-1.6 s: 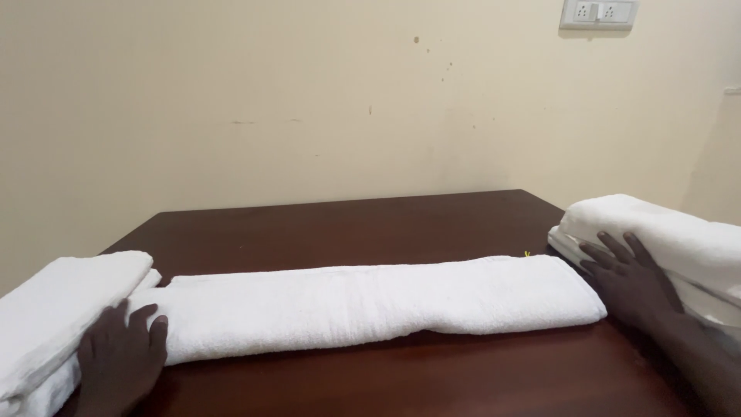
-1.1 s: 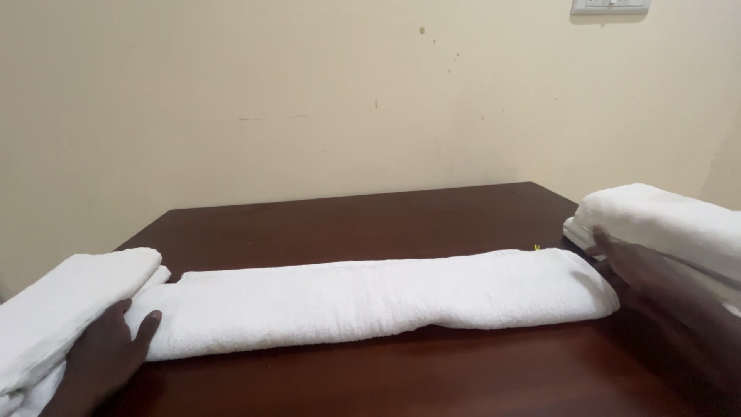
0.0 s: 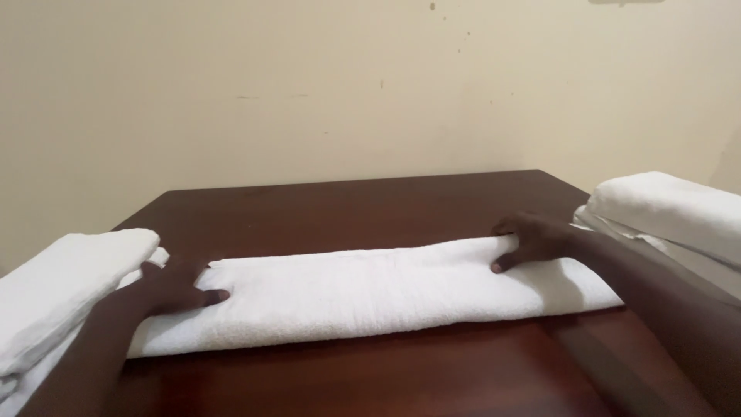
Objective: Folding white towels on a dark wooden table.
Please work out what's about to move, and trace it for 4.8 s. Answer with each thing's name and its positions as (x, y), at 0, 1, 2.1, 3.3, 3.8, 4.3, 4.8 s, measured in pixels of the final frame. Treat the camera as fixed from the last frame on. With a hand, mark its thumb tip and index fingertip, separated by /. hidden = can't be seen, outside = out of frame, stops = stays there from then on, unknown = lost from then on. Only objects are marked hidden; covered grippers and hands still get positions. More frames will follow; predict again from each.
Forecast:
white towel with yellow tag: (373, 294) (373, 324) (361, 258) (377, 289) (367, 252) (372, 286) (375, 292)
left hand: (223, 297)/(211, 260) (226, 288)/(177, 268) (221, 277)/(243, 259) (225, 339)/(222, 278) (206, 310)/(222, 271) (245, 327)/(230, 292) (221, 323)/(216, 285)
right hand: (495, 267)/(494, 233) (502, 270)/(522, 241) (519, 256)/(518, 230) (536, 334)/(500, 271) (549, 272)/(523, 245) (506, 289)/(502, 267) (539, 312)/(527, 278)

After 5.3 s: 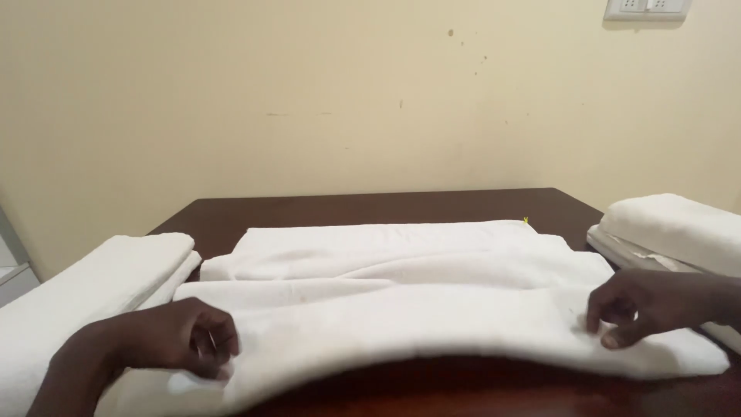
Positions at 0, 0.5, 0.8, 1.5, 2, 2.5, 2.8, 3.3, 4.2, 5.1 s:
white towel with yellow tag: (399, 299) (398, 320) (398, 295) (398, 318) (398, 290) (402, 296) (397, 317) (394, 300) (403, 314) (398, 306)
left hand: (225, 379)/(227, 360) (237, 410)/(265, 345) (244, 306)/(255, 280) (250, 353)/(256, 322) (272, 331)/(271, 302) (214, 365)/(231, 326) (256, 350)/(257, 327) (295, 312)/(280, 282) (204, 329)/(226, 316) (328, 323)/(310, 285)
right hand: (603, 350)/(589, 323) (588, 363)/(567, 307) (554, 335)/(540, 282) (570, 324)/(558, 302) (545, 320)/(536, 291) (611, 330)/(592, 314) (574, 345)/(557, 326) (508, 300)/(501, 284) (589, 286)/(594, 293) (488, 310)/(474, 277)

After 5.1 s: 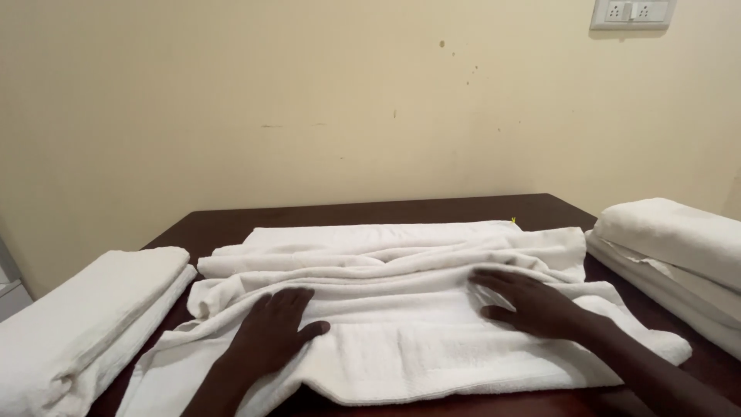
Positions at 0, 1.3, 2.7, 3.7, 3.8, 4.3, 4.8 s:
white towel with yellow tag: (394, 310) (395, 321) (395, 312) (391, 321) (395, 324) (405, 334) (404, 340)
left hand: (324, 329)/(306, 291) (266, 335)/(261, 301) (274, 348)/(286, 337) (271, 376)/(259, 333) (275, 393)/(254, 347) (380, 319)/(361, 283) (302, 302)/(276, 279)
right hand: (484, 313)/(469, 280) (526, 319)/(510, 294) (514, 318)/(533, 317) (518, 356)/(508, 316) (534, 373)/(523, 327) (393, 315)/(399, 281) (492, 277)/(505, 257)

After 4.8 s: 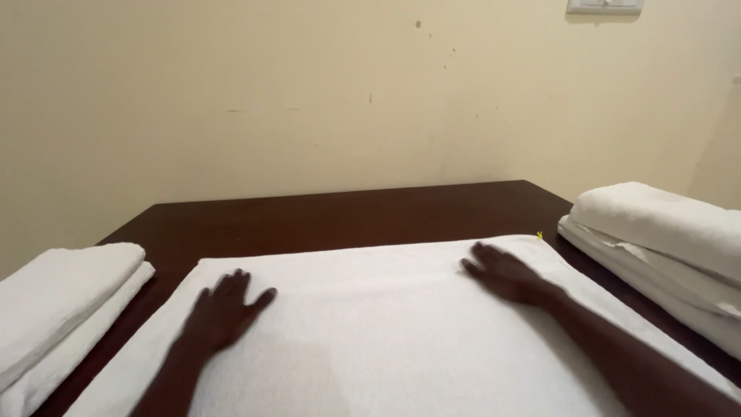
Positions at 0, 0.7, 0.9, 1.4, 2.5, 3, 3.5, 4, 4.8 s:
white towel with yellow tag: (380, 331) (367, 336) (373, 339) (367, 332) (380, 349) stops
left hand: (274, 297)/(246, 274) (183, 292)/(186, 252) (191, 295)/(201, 263) (153, 263)/(147, 270) (158, 337)/(159, 316) (162, 345)/(157, 315) (265, 317)/(237, 285) (220, 317)/(194, 294) (275, 317)/(272, 288)
right hand: (465, 265)/(477, 245) (521, 256)/(519, 242) (530, 260)/(512, 240) (560, 225)/(553, 219) (586, 289)/(577, 272) (587, 303)/(583, 285) (461, 303)/(465, 275) (535, 287)/(552, 260) (532, 287)/(530, 269)

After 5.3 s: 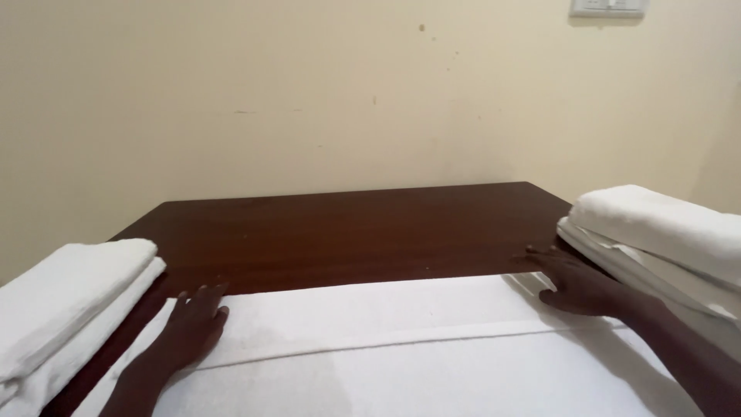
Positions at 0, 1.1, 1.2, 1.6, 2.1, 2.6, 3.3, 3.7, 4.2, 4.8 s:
white towel with yellow tag: (384, 347) (365, 319) (363, 328) (364, 343) (366, 341) (365, 348) (368, 349) (365, 346) (367, 350) (361, 345)
left hand: (223, 313)/(224, 287) (148, 263)/(134, 261) (137, 273)/(132, 271) (88, 311)/(95, 303) (118, 351)/(135, 322) (125, 335)/(136, 315) (288, 319)/(273, 276) (275, 333)/(266, 294) (222, 324)/(193, 297) (292, 324)/(277, 291)
right hand: (550, 284)/(512, 263) (527, 240)/(534, 226) (542, 241)/(546, 230) (587, 267)/(584, 254) (574, 251)/(569, 232) (563, 263)/(555, 243) (453, 295)/(458, 263) (508, 286)/(511, 260) (534, 283)/(536, 261) (356, 310)/(377, 277)

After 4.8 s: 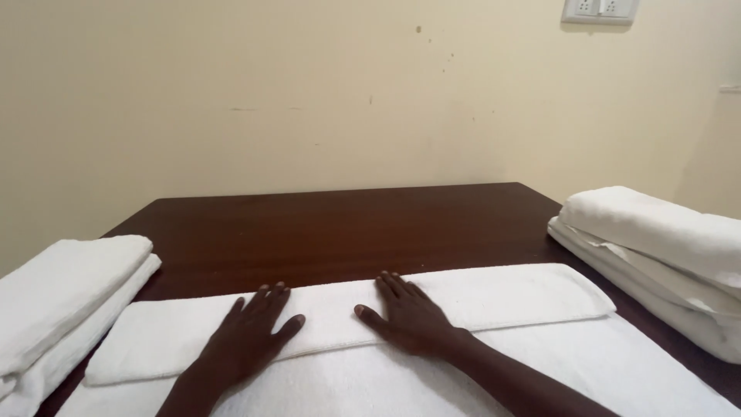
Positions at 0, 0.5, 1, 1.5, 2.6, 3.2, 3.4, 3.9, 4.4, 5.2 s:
left hand: (298, 322)/(284, 289) (283, 322)/(273, 291) (198, 310)/(181, 289) (212, 323)/(213, 282) (159, 318)/(154, 291) (105, 326)/(31, 295) (115, 290)/(33, 313) (131, 338)/(144, 314) (168, 324)/(140, 284) (257, 320)/(258, 287)
right hand: (361, 311)/(382, 279) (512, 284)/(518, 268) (541, 283)/(543, 269) (538, 299)/(508, 269) (564, 269)/(570, 254) (557, 277)/(574, 270) (564, 273)/(568, 254) (560, 276)/(556, 258) (551, 291)/(550, 270) (529, 281)/(538, 259)

